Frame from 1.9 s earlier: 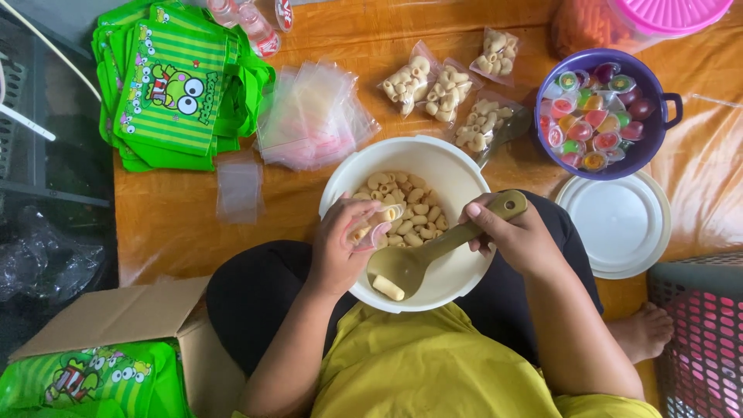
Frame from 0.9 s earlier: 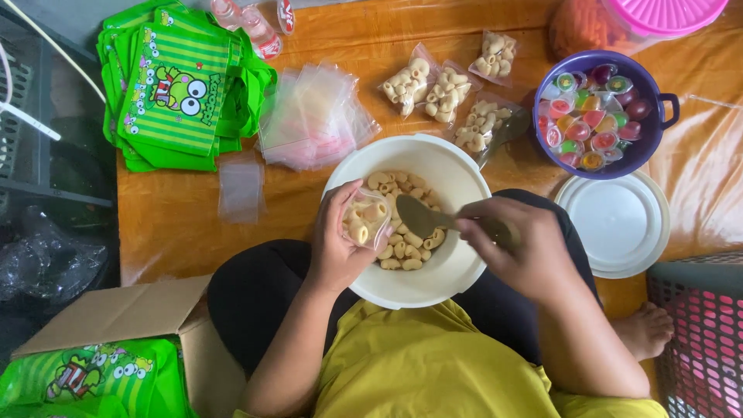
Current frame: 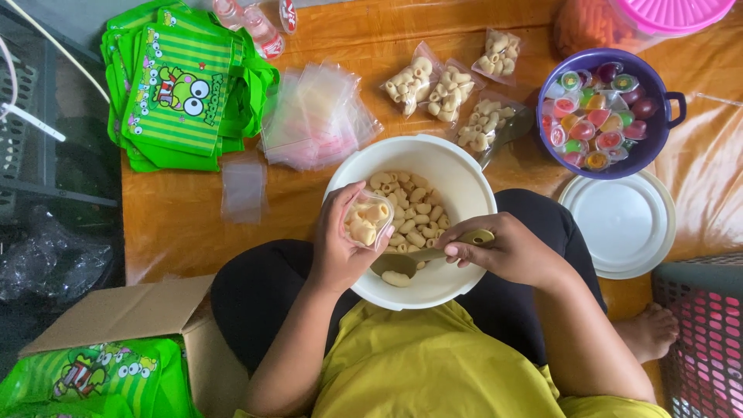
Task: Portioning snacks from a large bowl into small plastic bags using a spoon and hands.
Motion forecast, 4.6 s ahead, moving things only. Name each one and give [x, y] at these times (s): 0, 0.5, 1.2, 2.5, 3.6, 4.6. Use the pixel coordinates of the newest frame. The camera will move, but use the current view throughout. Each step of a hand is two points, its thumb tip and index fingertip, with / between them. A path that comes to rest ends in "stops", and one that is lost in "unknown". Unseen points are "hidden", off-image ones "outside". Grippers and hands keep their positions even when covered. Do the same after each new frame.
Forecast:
olive green plastic spoon: [427, 253] [506, 235] [454, 222] [484, 242] [414, 234] [495, 249]
right hand: [449, 252]/[444, 246] [577, 210]/[566, 203] [470, 229]/[466, 221] [541, 280]/[531, 275] [420, 223]/[418, 225] [532, 273]/[516, 264]

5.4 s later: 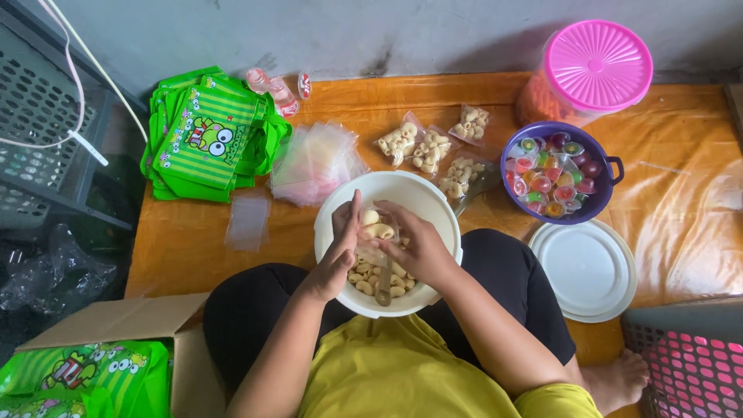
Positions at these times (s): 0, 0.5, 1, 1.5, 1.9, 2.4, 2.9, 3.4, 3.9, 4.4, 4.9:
small clear zip bag: [374, 229] [381, 228] [380, 231] [376, 229] [382, 225] [388, 221] [383, 231] [375, 237] [371, 235] [369, 242] [370, 250]
left hand: [349, 259]/[360, 190] [393, 265]/[377, 233] [388, 266]/[376, 224] [383, 253]/[367, 211] [383, 240]/[363, 205] [375, 241]/[371, 226] [397, 256]/[380, 209] [385, 241]/[379, 206] [379, 226]/[383, 200] [372, 219]/[379, 214] [380, 226]/[382, 233]
right hand: [378, 246]/[382, 204] [402, 229]/[384, 207] [402, 226]/[388, 205] [401, 231]/[382, 213] [409, 224]/[389, 201] [412, 223]/[399, 199] [401, 236]/[383, 205] [400, 227]/[387, 216] [394, 226]/[387, 220] [397, 232]/[386, 207] [383, 242]/[384, 210]

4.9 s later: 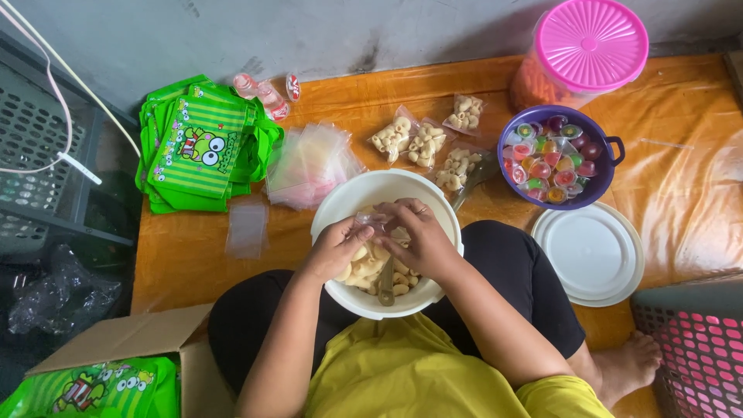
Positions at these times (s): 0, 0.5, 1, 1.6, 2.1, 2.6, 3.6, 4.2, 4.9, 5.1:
olive green plastic spoon: [387, 276] [387, 261] [376, 227] [370, 259] [400, 258] [485, 209] [376, 247] [391, 255] [397, 209] [402, 209]
small clear zip bag: [367, 251] [338, 240] [291, 265] [290, 263] [304, 253] [350, 247] [325, 236] [319, 234] [355, 253] [354, 250]
left hand: [376, 225]/[379, 232] [309, 230]/[331, 199] [244, 290]/[262, 222] [244, 293]/[263, 228] [271, 268]/[287, 208] [339, 267]/[348, 217] [317, 248]/[314, 206] [298, 247]/[307, 200] [334, 256]/[357, 225] [331, 256]/[358, 220]
right hand: [380, 241]/[378, 209] [398, 280]/[368, 272] [383, 230]/[378, 222] [371, 257]/[375, 258] [419, 233]/[409, 238] [535, 200]/[518, 194] [382, 246]/[378, 241] [409, 234]/[403, 234] [418, 225]/[412, 216] [429, 227]/[423, 216]

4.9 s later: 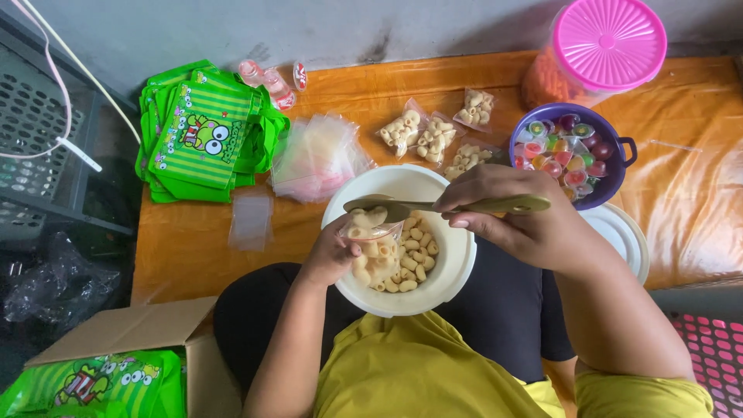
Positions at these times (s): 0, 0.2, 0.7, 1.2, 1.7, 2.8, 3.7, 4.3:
olive green plastic spoon: [441, 207] [445, 206] [474, 219] [387, 262] stops
small clear zip bag: [374, 250] [373, 247] [372, 239] [376, 245] [384, 254] [382, 247] [390, 245] [390, 248]
left hand: [354, 253]/[374, 220] [351, 252]/[375, 215] [369, 228]/[372, 224] [375, 231]/[387, 224] [385, 250]/[381, 206] [381, 229]/[379, 225] [388, 235]/[387, 231] [389, 235]/[392, 236]
right hand: [455, 223]/[447, 213] [465, 225]/[458, 214] [483, 225]/[474, 217] [402, 254]/[401, 210] [397, 236]/[388, 226] [402, 236]/[406, 232] [407, 230]/[406, 230] [403, 236]/[404, 237]

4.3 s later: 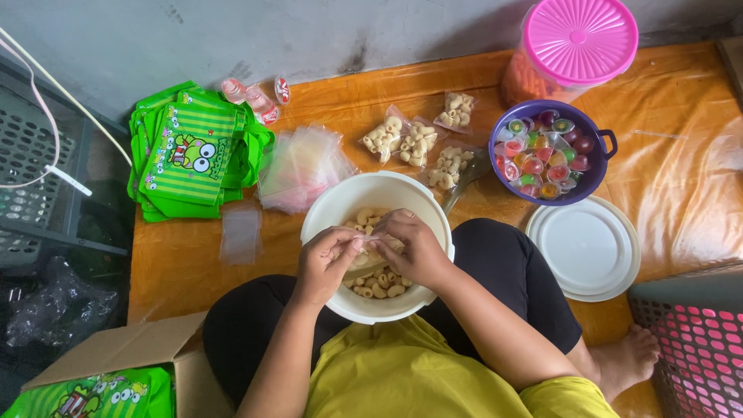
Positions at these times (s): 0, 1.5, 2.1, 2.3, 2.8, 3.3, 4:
small clear zip bag: [368, 252] [355, 256] [426, 140] stops
small clear zip bag: hidden hidden hidden hidden hidden [281, 181] [250, 164]
left hand: [361, 240]/[364, 241] [325, 236]/[330, 243] [265, 231]/[288, 223] [249, 187]/[246, 184] [308, 203]/[297, 178] [277, 191]/[277, 184] [240, 177]/[240, 165]
right hand: [374, 241]/[376, 241] [363, 281]/[364, 224] [450, 145]/[485, 131] [451, 227]/[459, 211] [454, 219]/[458, 210] [459, 219]/[463, 218] [458, 221]/[465, 215]

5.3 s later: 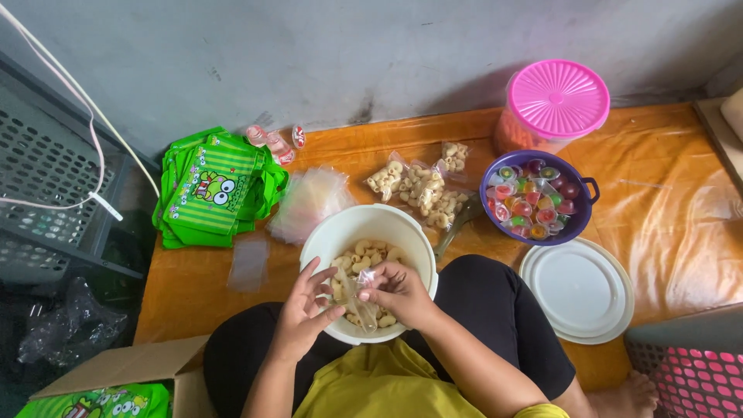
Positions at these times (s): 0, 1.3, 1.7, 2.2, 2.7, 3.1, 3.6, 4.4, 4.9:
olive green plastic spoon: [365, 311] [365, 311] [365, 311] [365, 311] [374, 304] [371, 324] [382, 321] [395, 274] [394, 299]
small clear zip bag: [354, 290] [343, 282] [380, 271] [371, 289] [325, 269] [319, 290] [309, 274] [347, 266] [309, 268]
left hand: [340, 314]/[320, 261] [301, 282]/[288, 243] [386, 297]/[376, 241] [372, 316]/[378, 270] [343, 287]/[327, 243] [332, 313]/[309, 264] [335, 285]/[322, 247] [374, 280]/[347, 242] [342, 280]/[313, 241]
right hand: [364, 296]/[366, 285] [375, 269]/[394, 251] [385, 289]/[394, 260] [390, 334]/[373, 283] [381, 339]/[346, 298] [402, 369]/[348, 339] [373, 355]/[359, 355] [380, 277]/[393, 283] [394, 294]/[389, 301]

